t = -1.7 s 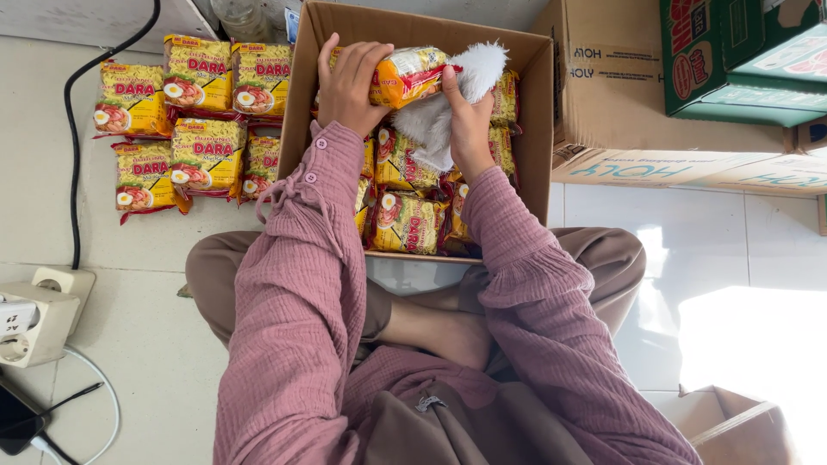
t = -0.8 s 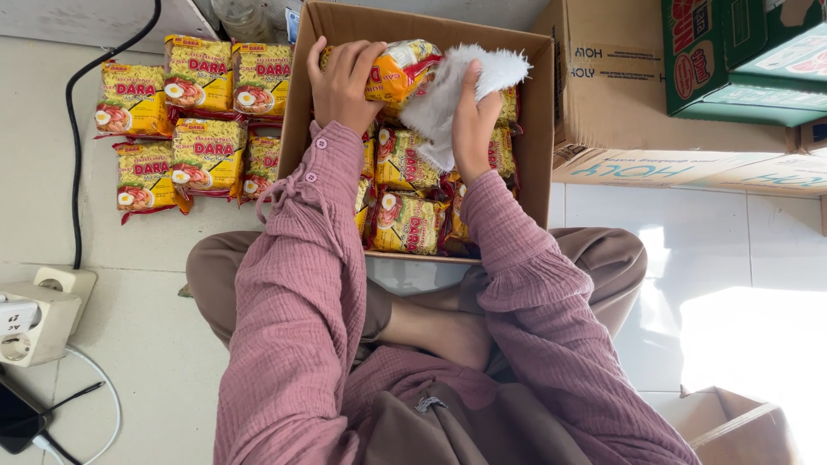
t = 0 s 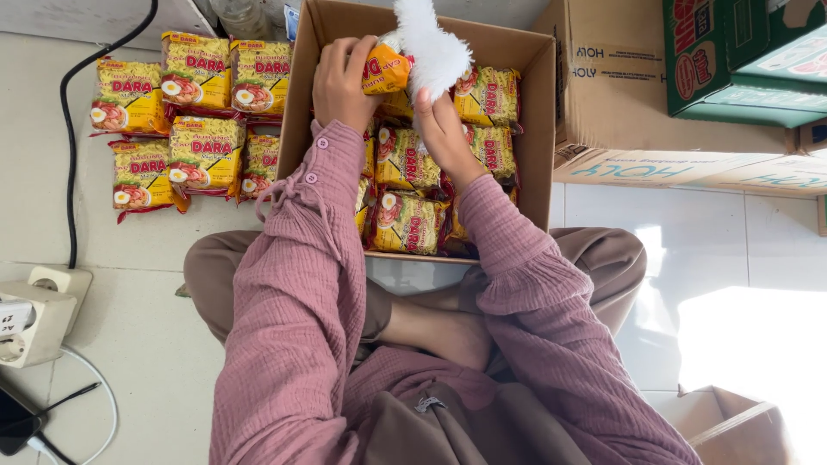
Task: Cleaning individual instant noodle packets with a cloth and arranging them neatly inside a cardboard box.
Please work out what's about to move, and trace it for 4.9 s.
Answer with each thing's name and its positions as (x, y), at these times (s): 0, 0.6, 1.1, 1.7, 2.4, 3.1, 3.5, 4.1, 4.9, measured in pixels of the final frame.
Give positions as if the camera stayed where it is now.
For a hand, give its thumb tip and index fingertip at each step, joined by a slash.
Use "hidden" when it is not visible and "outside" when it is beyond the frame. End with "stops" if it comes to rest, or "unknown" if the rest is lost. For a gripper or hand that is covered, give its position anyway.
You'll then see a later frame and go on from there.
yellow instant noodle packet: (386, 67) (385, 64) (403, 77) (428, 101) (431, 104) (430, 84) (420, 62) (386, 61) (389, 58)
fluffy white cloth: (432, 54) (429, 61) (441, 61) (482, 72) (492, 72) (462, 67) (459, 88) (453, 76) (462, 71)
left hand: (379, 85)/(373, 41) (357, 69)/(370, 40) (380, 64)/(394, 53) (392, 64)/(381, 57) (439, 103)/(412, 77) (445, 115)/(418, 57) (432, 90)/(388, 40) (382, 53)/(361, 46) (378, 49)/(363, 46)
right hand: (421, 90)/(409, 68) (422, 102)/(418, 132) (415, 94)/(427, 131) (468, 79)/(467, 84) (470, 71)/(481, 64) (474, 57)/(457, 64) (453, 69)/(448, 102) (421, 99)/(430, 76) (432, 87)/(442, 79)

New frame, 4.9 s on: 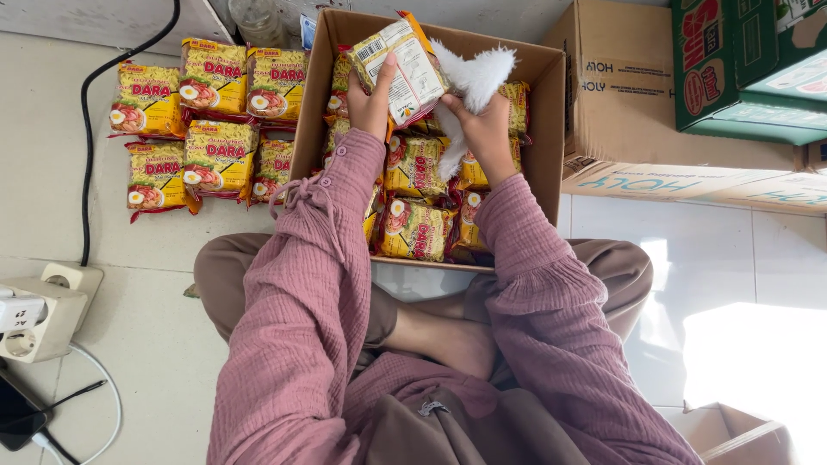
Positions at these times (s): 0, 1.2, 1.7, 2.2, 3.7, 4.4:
yellow instant noodle packet: (401, 70) (403, 67) (447, 76) (437, 83) (450, 93) (428, 94)
fluffy white cloth: (472, 84) (476, 86) (473, 113) (477, 81) (490, 74) (462, 68)
left hand: (391, 61)/(376, 58) (386, 61)/(385, 56) (451, 117)/(414, 59) (403, 93)/(423, 80) (409, 81)/(409, 59) (427, 85)/(407, 46)
right hand: (442, 99)/(452, 91) (455, 89)/(461, 84) (492, 69)/(474, 72) (515, 65)/(475, 58) (470, 77)/(468, 75) (460, 89)/(441, 144)

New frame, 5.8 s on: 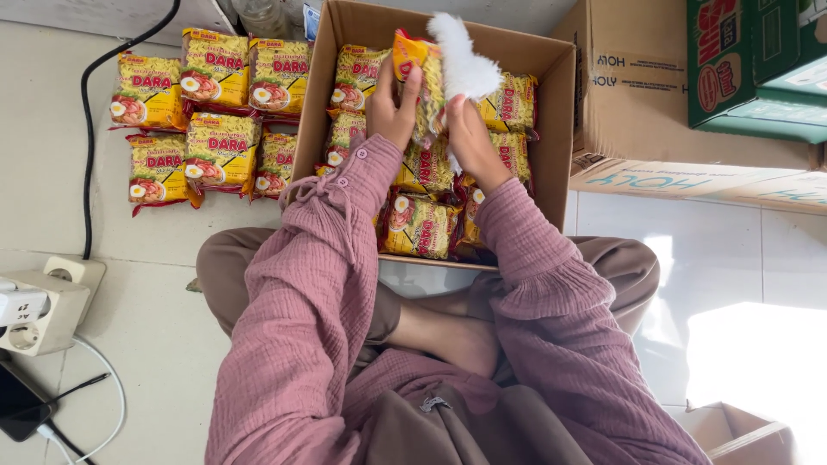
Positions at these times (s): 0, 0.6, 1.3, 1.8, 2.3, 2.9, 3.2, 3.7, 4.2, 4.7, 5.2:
yellow instant noodle packet: (421, 85) (437, 90) (424, 87) (399, 71) (439, 116) (433, 92) (437, 94) (438, 96) (443, 103) (382, 65) (433, 100)
fluffy white cloth: (465, 67) (482, 70) (467, 66) (439, 71) (464, 60) (466, 64) (477, 62) (478, 65) (484, 54) (456, 60) (479, 53)
left hand: (416, 72)/(412, 56) (428, 79)/(426, 54) (423, 70)/(423, 64) (402, 60)/(392, 47) (450, 92)/(433, 70) (430, 74)/(424, 70) (434, 78)/(433, 65) (429, 78)/(432, 72) (437, 88)/(435, 66) (350, 53)/(345, 41) (427, 81)/(416, 64)
right hand: (459, 98)/(440, 128) (479, 81)/(436, 83) (464, 97)/(450, 120) (454, 117)/(458, 146) (470, 99)/(454, 60) (462, 90)/(468, 124) (470, 80)/(472, 117) (480, 68)/(442, 82) (483, 68)/(444, 80) (452, 89)/(466, 121) (469, 93)/(467, 123)

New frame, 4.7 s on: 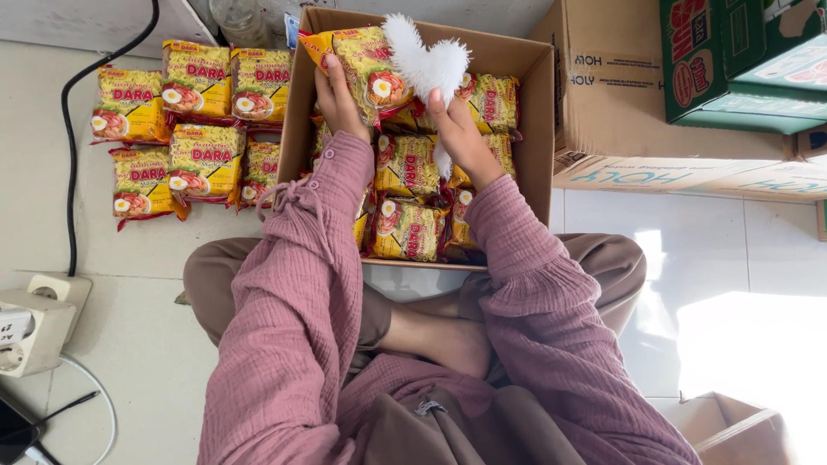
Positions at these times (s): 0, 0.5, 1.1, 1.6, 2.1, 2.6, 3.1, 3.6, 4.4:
yellow instant noodle packet: (362, 71) (414, 105) (394, 89) (408, 94) (428, 116) (390, 87) (378, 80) (413, 96) (399, 86)
fluffy white cloth: (433, 65) (455, 57) (428, 81) (440, 84) (454, 73) (429, 81) (426, 82) (449, 72) (441, 80)
left hand: (329, 61)/(324, 49) (405, 86)/(396, 69) (389, 74)/(361, 61) (404, 75)/(381, 62) (434, 100)/(418, 72) (380, 71)/(353, 65) (359, 64)/(344, 64) (402, 79)/(382, 70) (380, 73)/(360, 50)
right hand: (430, 92)/(447, 124) (447, 96)/(448, 125) (446, 110)/(423, 89) (457, 96)/(424, 87) (471, 85)/(451, 72) (444, 102)/(442, 125) (447, 97)/(446, 124) (449, 85)/(435, 80) (454, 84)/(449, 81)

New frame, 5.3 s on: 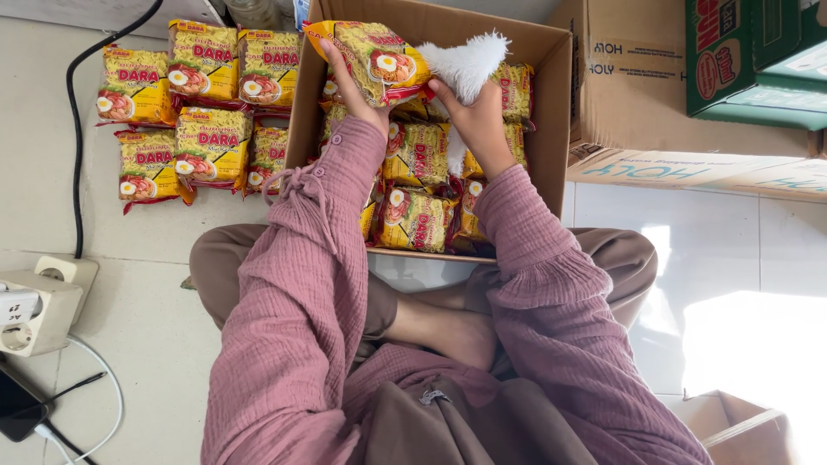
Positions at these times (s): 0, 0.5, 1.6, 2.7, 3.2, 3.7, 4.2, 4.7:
yellow instant noodle packet: (372, 61) (375, 58) (369, 60) (378, 59) (383, 62) (384, 60) (384, 53) (417, 65)
left hand: (324, 52)/(337, 37) (327, 50)/(347, 30) (322, 56)/(361, 35) (328, 52)/(357, 31) (333, 50)/(352, 33) (336, 48)/(352, 30) (367, 45)/(326, 28) (419, 64)/(365, 26)
right hand: (429, 84)/(439, 78) (426, 82)/(453, 112) (425, 93)/(435, 73) (442, 87)/(450, 74) (431, 85)/(439, 74) (431, 90)/(449, 105) (457, 66)/(436, 70) (480, 59)/(437, 65)

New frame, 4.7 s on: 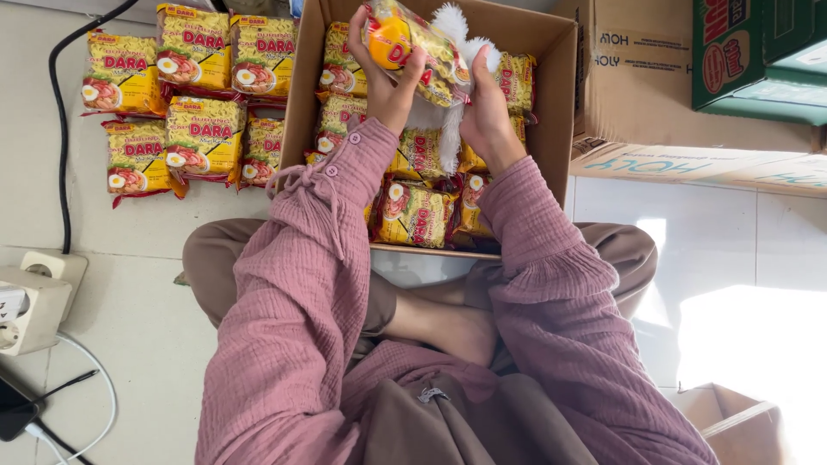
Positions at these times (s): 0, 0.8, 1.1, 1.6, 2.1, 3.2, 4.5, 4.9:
yellow instant noodle packet: (417, 53) (422, 56) (398, 43) (414, 52) (375, 38) (386, 38) (396, 47) (419, 64)
fluffy white cloth: (461, 65) (467, 62) (451, 78) (465, 68) (460, 61) (460, 78) (436, 114) (450, 94)
left hand: (420, 52)/(364, 11) (427, 58)/(370, 14) (421, 45)/(333, 9) (441, 61)/(362, 10) (372, 32)/(322, 31) (415, 43)/(326, 10) (428, 61)/(348, 24) (449, 80)/(374, 25)
right hand: (482, 47)/(437, 53) (486, 40)/(449, 46) (472, 48)/(437, 51) (472, 43)/(444, 36) (425, 76)/(435, 53) (434, 70)/(444, 80) (466, 56)/(420, 57) (477, 54)/(429, 56)

